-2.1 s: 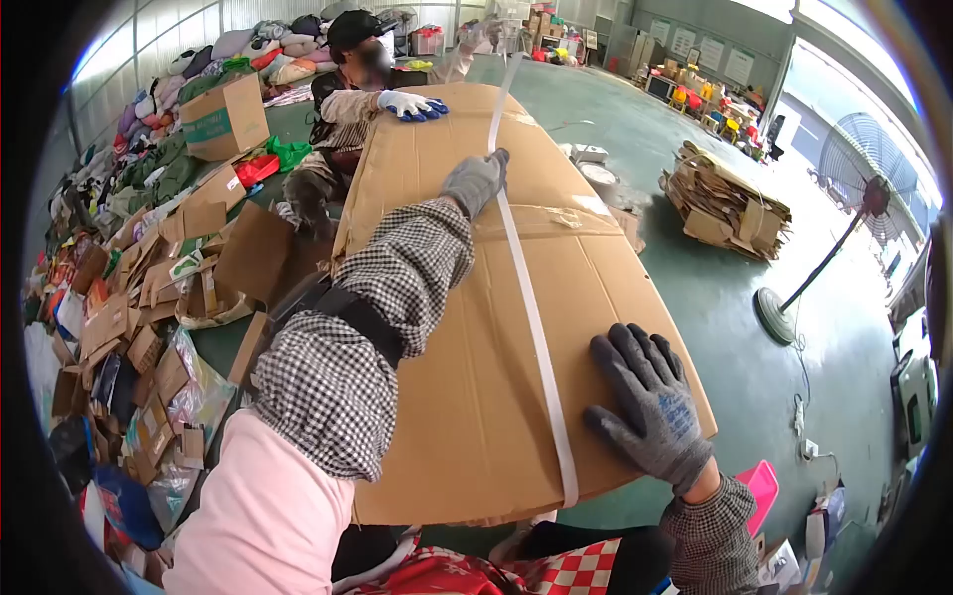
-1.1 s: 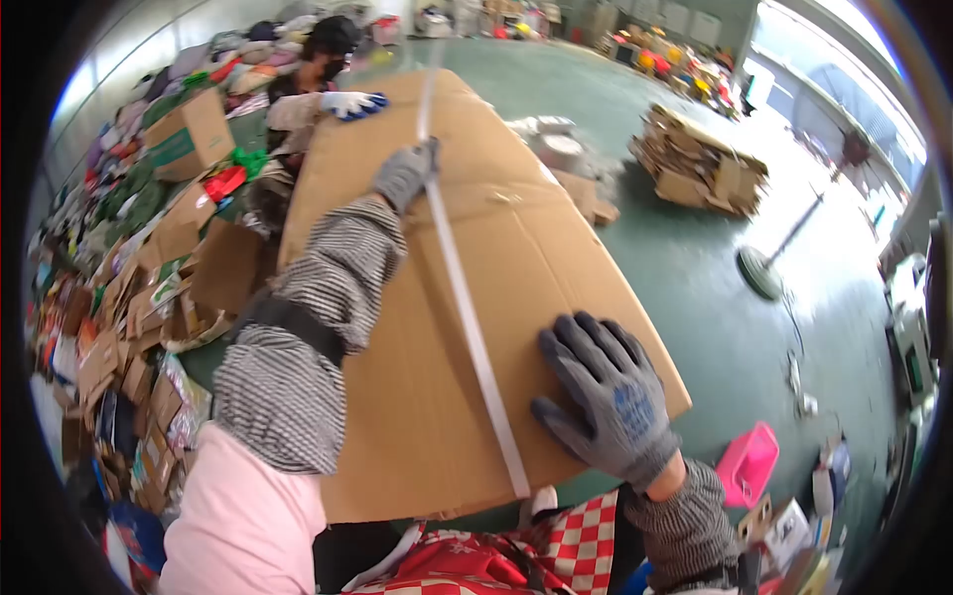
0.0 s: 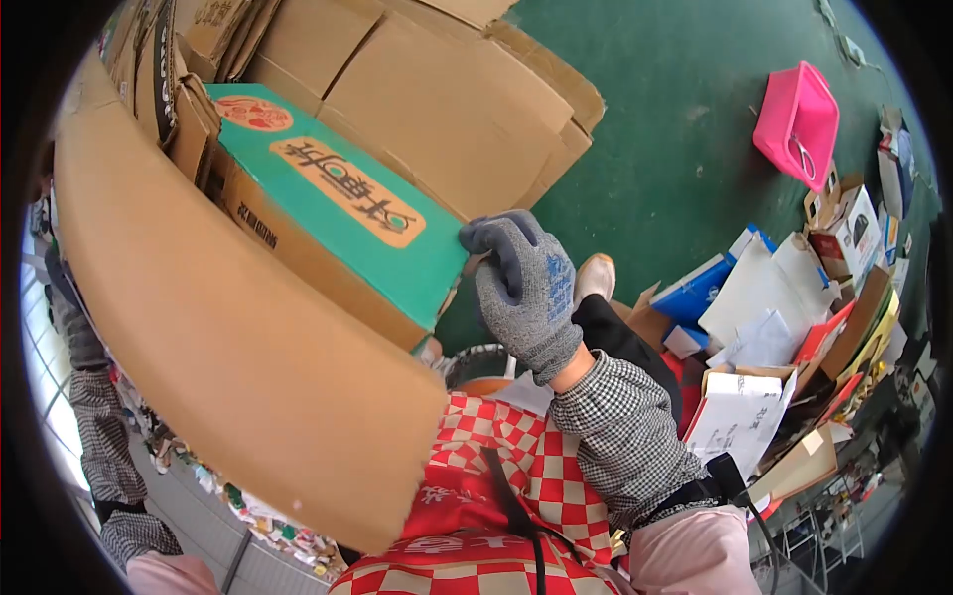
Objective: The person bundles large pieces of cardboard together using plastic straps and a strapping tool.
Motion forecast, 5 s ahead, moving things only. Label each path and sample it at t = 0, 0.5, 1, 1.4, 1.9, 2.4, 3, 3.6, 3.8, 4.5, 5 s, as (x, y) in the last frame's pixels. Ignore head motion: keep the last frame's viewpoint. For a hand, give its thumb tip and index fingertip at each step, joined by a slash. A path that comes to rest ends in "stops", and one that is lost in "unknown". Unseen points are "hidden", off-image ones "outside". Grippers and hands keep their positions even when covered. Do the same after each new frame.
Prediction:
white plastic strap: hidden (195, 336) (136, 283) (147, 272) (122, 351) (359, 447) (475, 591) outside outside hidden (62, 225)
left hand: (144, 124)/(153, 125) (77, 230)/(84, 233) (82, 211)/(99, 215) (99, 211)/(117, 213) (90, 425)/(69, 379) (349, 517)/(213, 456) (346, 512)/(189, 453) (345, 541)/(189, 470) (342, 550)/(181, 483) (231, 594)/(170, 518) (68, 313)/(99, 312)
right hand: (484, 262)/(476, 248) (410, 424)/(413, 404) (387, 464)/(378, 443) (359, 477)/(357, 441) (430, 506)/(438, 470) (518, 568)/(544, 538) outside outside outside unknown

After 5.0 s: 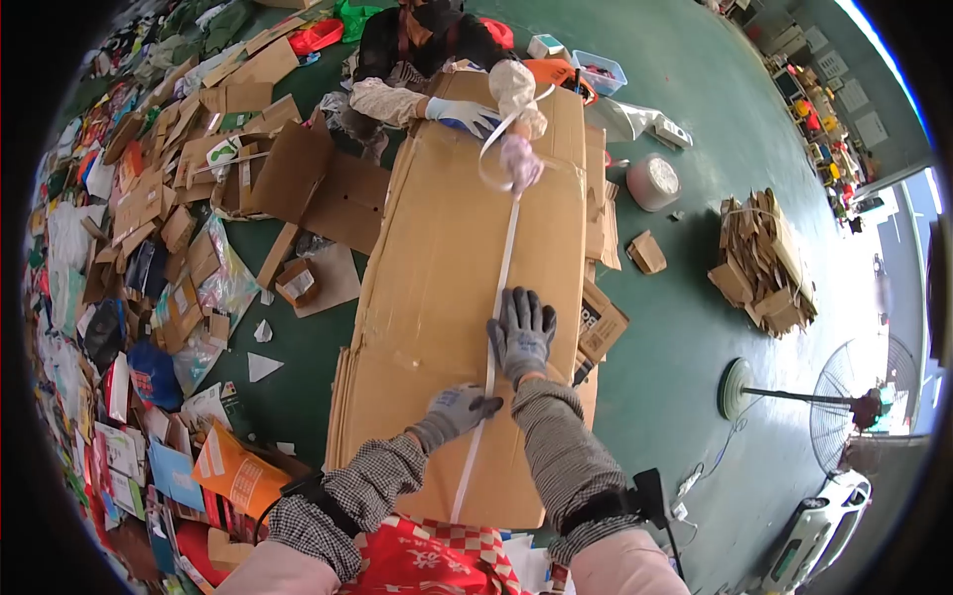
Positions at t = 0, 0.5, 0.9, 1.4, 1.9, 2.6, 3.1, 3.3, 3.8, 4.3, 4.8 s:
white plastic strap: (499, 305) (517, 272) (504, 289) (504, 257) (515, 288) (517, 291) (516, 270) (517, 271) (518, 286) (521, 314) (518, 331)
left hand: (497, 400)/(483, 401) (524, 337)/(519, 299) (508, 331)/(500, 301) (499, 331)/(495, 299) (502, 335)/(500, 304) (515, 324)/(507, 298) (518, 325)/(506, 299) (523, 320)/(514, 290) (523, 324)/(511, 301) (507, 318)/(495, 291) (503, 305)/(489, 283)
right hand: (495, 324)/(510, 295) (516, 322)/(519, 293) (486, 234)/(489, 207) (628, 307)/(613, 336) (736, 312)/(717, 347) (503, 426)/(498, 426) (606, 412)/(619, 390) (489, 356)/(490, 312) (535, 401)/(512, 419) (514, 409)/(522, 396) (512, 409)/(524, 394)

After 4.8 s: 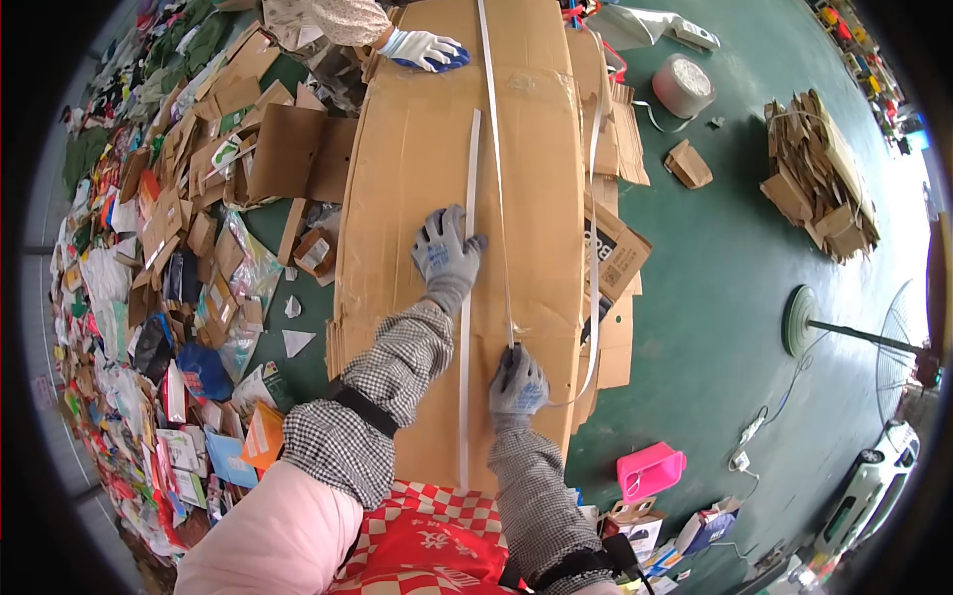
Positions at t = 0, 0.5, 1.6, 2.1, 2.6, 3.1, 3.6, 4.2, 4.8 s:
white plastic strap: (505, 268) (500, 290) (502, 229) (503, 226) (509, 226) (516, 227) (512, 233) (504, 247) (500, 257)
left hand: (478, 238)/(456, 215) (481, 236)/(449, 203) (483, 194)/(475, 195) (486, 193)/(481, 189) (498, 175)/(492, 172) (514, 172)/(509, 171) (504, 167)/(496, 170) (472, 154)/(472, 159) (512, 315)/(521, 316)
right hand: (505, 365)/(518, 346) (466, 369)/(515, 345) (509, 368)/(517, 353) (508, 377)/(522, 351) (512, 372)/(528, 347) (521, 370)/(538, 346) (511, 372)/(529, 345) (503, 367)/(521, 343) (534, 361)/(536, 349)

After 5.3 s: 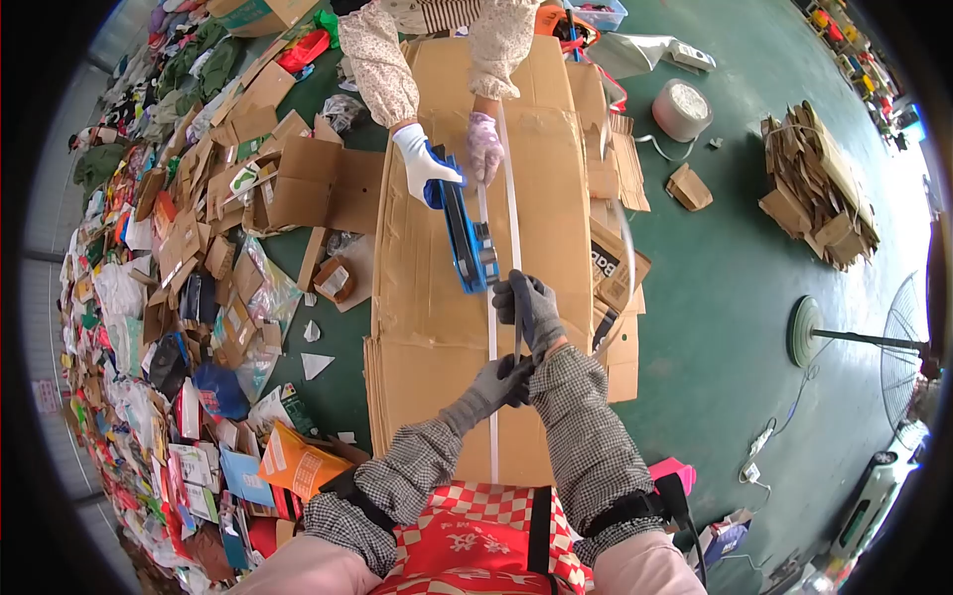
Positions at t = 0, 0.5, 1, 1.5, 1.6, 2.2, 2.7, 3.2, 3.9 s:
white plastic strap: (517, 268) (508, 308) (504, 313) (497, 308) (496, 310) (497, 316) (496, 342) (490, 371) (492, 364)
blue strapping tool: (466, 238) (476, 263) (483, 268) (475, 274) (474, 273) (479, 287) (483, 284) (482, 293) (482, 293)
left hand: (527, 363)/(530, 368) (482, 253)/(461, 244) (492, 256)/(475, 236) (488, 276)/(473, 256) (487, 276)/(473, 260) (489, 286)/(475, 271) (497, 282)/(473, 251) (471, 344)/(483, 353) (485, 374)/(500, 387)
right hand: (513, 270)/(501, 287) (507, 323)/(496, 332) (501, 320)/(489, 333) (493, 318)/(481, 333) (490, 321)/(481, 337) (489, 319)/(483, 339) (492, 364)/(493, 366) (529, 408)/(539, 407) (496, 463)/(489, 449)

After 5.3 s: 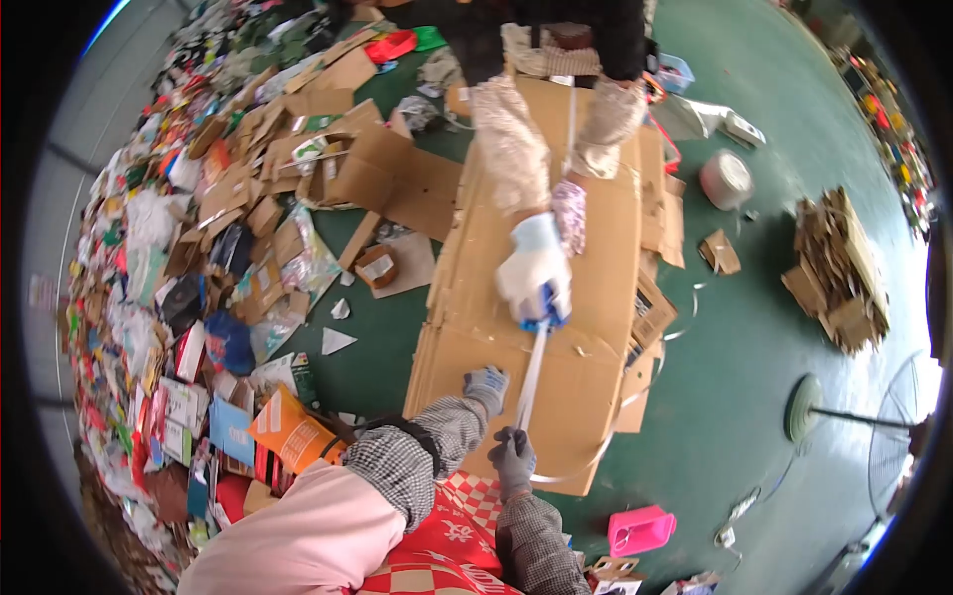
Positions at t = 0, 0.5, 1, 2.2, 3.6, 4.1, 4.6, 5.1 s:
white plastic strap: (530, 384) (537, 378) (542, 366) (549, 357) (552, 338) (552, 337) (551, 339) (550, 330)
left hand: (499, 408)/(500, 377) (501, 394)/(504, 385) (499, 398)/(500, 383) (506, 406)/(502, 390) (504, 411)/(496, 392) (519, 354)/(515, 323) (519, 342)/(531, 308) (518, 354)/(515, 320)
right hand: (508, 435)/(501, 434) (524, 414)/(512, 422) (524, 406)/(515, 412) (540, 375)/(530, 380) (545, 358)/(536, 363) (545, 354)/(536, 357) (539, 348)/(534, 354) (540, 339)/(538, 345)

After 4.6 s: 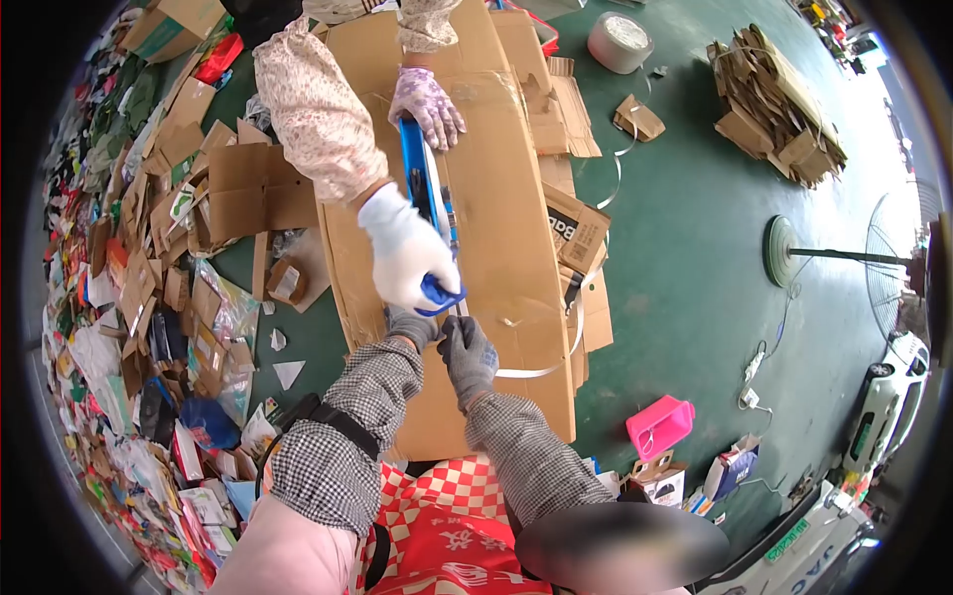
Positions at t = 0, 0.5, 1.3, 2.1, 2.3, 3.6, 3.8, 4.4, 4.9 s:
white plastic strap: (460, 309) (456, 299) (449, 272) (458, 272) (459, 272) (455, 287) (459, 289) stops
left hand: (438, 313)/(433, 273) (440, 331)/(422, 294) (434, 323)/(419, 297) (447, 328)/(427, 291) (448, 327)/(428, 290) (431, 319)/(425, 295) (431, 322)/(427, 298) (437, 329)/(427, 301) (442, 333)/(428, 304)
right hand: (450, 327)/(449, 334) (448, 315)/(451, 320) (445, 301)/(446, 310) (455, 306)/(457, 315) (456, 304)/(458, 310) (450, 326)/(452, 335) stops

